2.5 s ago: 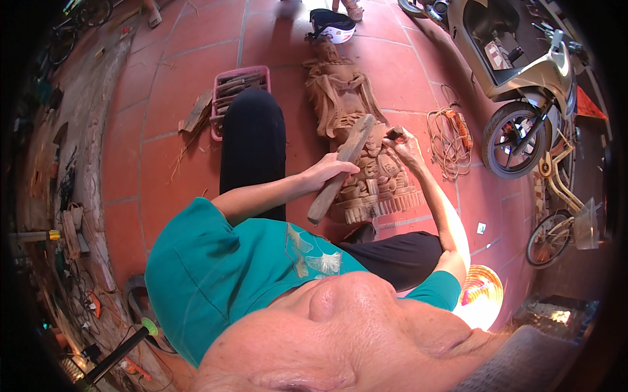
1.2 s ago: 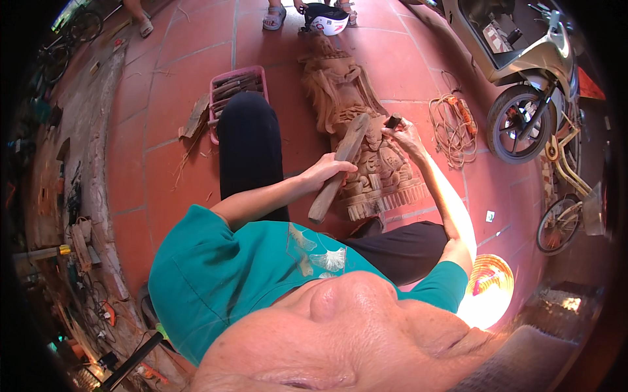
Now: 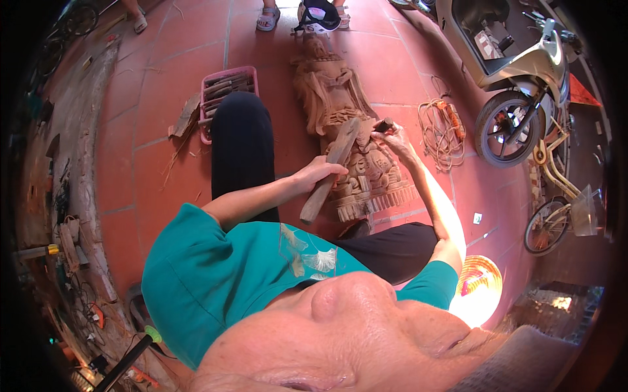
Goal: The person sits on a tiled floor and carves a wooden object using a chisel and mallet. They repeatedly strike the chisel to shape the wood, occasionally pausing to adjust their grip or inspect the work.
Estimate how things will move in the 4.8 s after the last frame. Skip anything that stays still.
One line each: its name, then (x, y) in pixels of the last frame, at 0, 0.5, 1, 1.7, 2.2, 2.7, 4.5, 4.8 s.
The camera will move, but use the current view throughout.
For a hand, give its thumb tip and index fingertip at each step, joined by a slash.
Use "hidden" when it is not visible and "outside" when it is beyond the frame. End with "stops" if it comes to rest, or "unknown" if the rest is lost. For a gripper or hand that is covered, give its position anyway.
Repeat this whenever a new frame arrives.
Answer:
long wooden mallet stick: (332, 169) (330, 169) (332, 170) (334, 170) (333, 115) (332, 94) (343, 104) (345, 103)
dark-handled carving chisel: (380, 128) (380, 127) (381, 125) (389, 124) (387, 119) stops
left hand: (347, 170)/(343, 171) (347, 168)/(342, 170) (347, 173)/(343, 172) (350, 172)/(345, 170) (354, 114)/(352, 105) (369, 86)/(372, 76) (370, 109)/(374, 89) (377, 106)/(383, 79)
right hand: (372, 133)/(373, 126) (372, 132)/(373, 125) (373, 130)/(374, 123) (380, 126)/(384, 123) (411, 93)/(415, 91) (383, 109)/(390, 104) (375, 113)/(380, 112) (374, 114)/(379, 111)

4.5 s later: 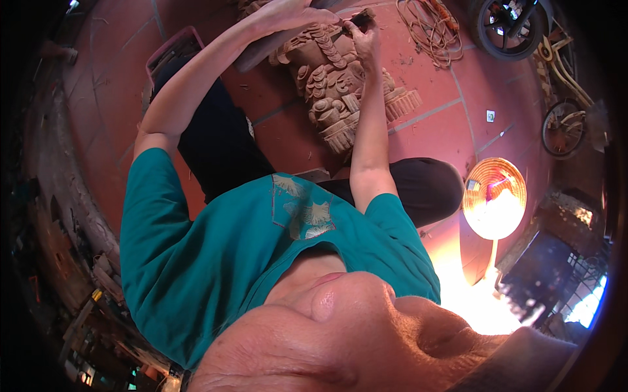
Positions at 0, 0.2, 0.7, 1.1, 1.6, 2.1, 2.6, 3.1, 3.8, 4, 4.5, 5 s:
long wooden mallet stick: (294, 24) (294, 23) (319, 18) (326, 25) (316, 18) (331, 25) (324, 24) (323, 23) (329, 28) (328, 22) (319, 22) (334, 28)
dark-handled carving chisel: (355, 22) (355, 22) (357, 26) (363, 32) (359, 26) (360, 36) (362, 33) (360, 32) (364, 39) (377, 44) (369, 36) (364, 37)
left hand: (329, 19)/outside (335, 14)/outside (336, 27)/outside (336, 37)/(339, 4) (345, 31)/outside (339, 39)/(348, 6) (334, 38)/(341, 2) (346, 35)/outside (332, 42)/(343, 9) (337, 39)/(336, 5) (342, 35)/outside (358, 42)/(364, 5)
right hand: (344, 21)/(350, 17) (342, 22)/(348, 17) (339, 21)/(346, 15) (348, 23)/(354, 17) (349, 28)/(355, 21) (341, 30)/(347, 21) (351, 34)/(356, 28) (350, 34)/(354, 27) (348, 37)/(353, 32) (368, 40)/(371, 34) (358, 36)/(361, 30) (352, 34)/(355, 30)

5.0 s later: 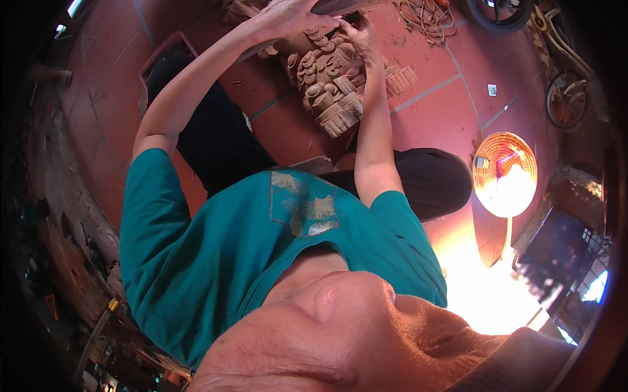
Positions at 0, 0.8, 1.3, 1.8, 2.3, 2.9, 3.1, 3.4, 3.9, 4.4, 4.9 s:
long wooden mallet stick: (312, 13) (291, 13) (312, 12) (281, 8) (287, 8) (304, 12) (299, 9) (287, 5) (291, 6) outside (274, 4)
dark-handled carving chisel: (349, 21) (350, 20) (347, 22) (354, 21) (341, 13) (348, 20) (349, 15) (341, 12) (336, 11) (341, 8) (331, 3)
left hand: (337, 22)/outside (312, 19)/outside (331, 24)/outside (307, 17)/outside (309, 12)/outside (315, 22)/outside (313, 24)/outside (305, 15)/outside (306, 16)/outside (303, 6)/outside (299, 6)/outside
right hand: (337, 19)/(339, 15) (339, 17)/(345, 14) (334, 20)/(339, 13) (347, 15)/(351, 13) (329, 12)/(335, 9) (330, 13)/(336, 7) (336, 14)/(343, 13) (331, 8)/(339, 6) (321, 7)/(329, 2) (329, 5)/(336, 8) (320, 1)/(327, 1)

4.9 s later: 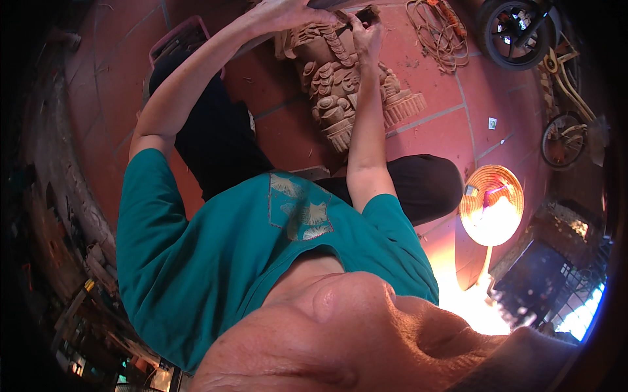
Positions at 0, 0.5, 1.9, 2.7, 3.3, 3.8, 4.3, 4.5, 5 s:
long wooden mallet stick: (310, 10) (312, 10) (304, 10) (321, 12) (302, 11) (291, 12) (288, 14) (288, 14) (293, 42)
dark-handled carving chisel: (360, 19) (359, 18) (369, 22) (359, 22) (374, 28) (345, 17) (329, 20) (327, 19) (333, 28)
left hand: (335, 18)/outside (334, 17)/outside (323, 19)/outside (337, 26)/outside (326, 23)/outside (314, 20)/outside (311, 24)/outside (310, 22)/outside (310, 52)/(291, 17)
right hand: (349, 14)/(356, 16) (347, 15)/(356, 14) (360, 15)/(366, 17) (342, 17)/(353, 9) (365, 23)/(373, 24) (330, 22)/(340, 12) (315, 24)/(327, 14) (313, 26)/(323, 16) (315, 29)/(321, 17)

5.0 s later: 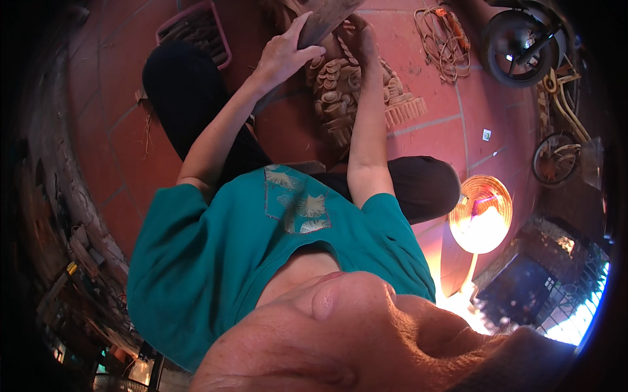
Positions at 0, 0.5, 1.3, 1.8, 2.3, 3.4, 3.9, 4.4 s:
long wooden mallet stick: (308, 33) (310, 35) (296, 43) (298, 40) (309, 45) (294, 48) (297, 49) (306, 56)
dark-handled carving chisel: (345, 26) (345, 27) (352, 26) (337, 30) (346, 36) (351, 41) (338, 38) hidden
left hand: (323, 46)/(309, 9) (323, 48)/(310, 13) (319, 41)/(303, 1) (323, 45)/(307, 6) (327, 59)/(312, 19) (319, 47)/(304, 17) (319, 55)/(300, 20) (320, 66)/(307, 33)
right hand: (329, 25)/(336, 14) (331, 24)/(338, 11) (339, 29)/(348, 22) (329, 34)/(335, 25) (329, 33)/(336, 24) (347, 49)/(344, 37) (335, 46)/(332, 36) (337, 43)/(340, 36)

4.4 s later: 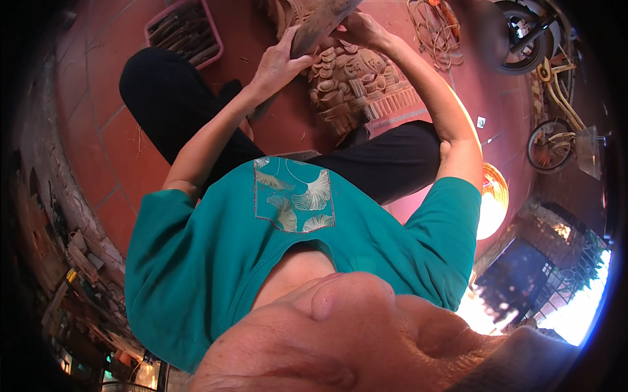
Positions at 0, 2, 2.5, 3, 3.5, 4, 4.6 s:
long wooden mallet stick: (300, 45) (300, 44) (296, 42) (307, 40) (316, 38) (333, 24) (338, 28)
dark-handled carving chisel: hidden (360, 30) (369, 19) (381, 21) (371, 24) (370, 30) (377, 30)
left hand: (315, 54)/(300, 22) (318, 54)/(303, 23) (318, 50)/(303, 23) (327, 51)/(313, 25) (336, 48)/(323, 21) (347, 34)/(341, 9) (359, 39)/(347, 20)
right hand: (330, 32)/(333, 25) (353, 38)/(350, 31) (357, 26)/(358, 22) (370, 23)/(371, 19) (361, 28)/(361, 24) (355, 28)/(360, 28) (366, 27)/(364, 27)

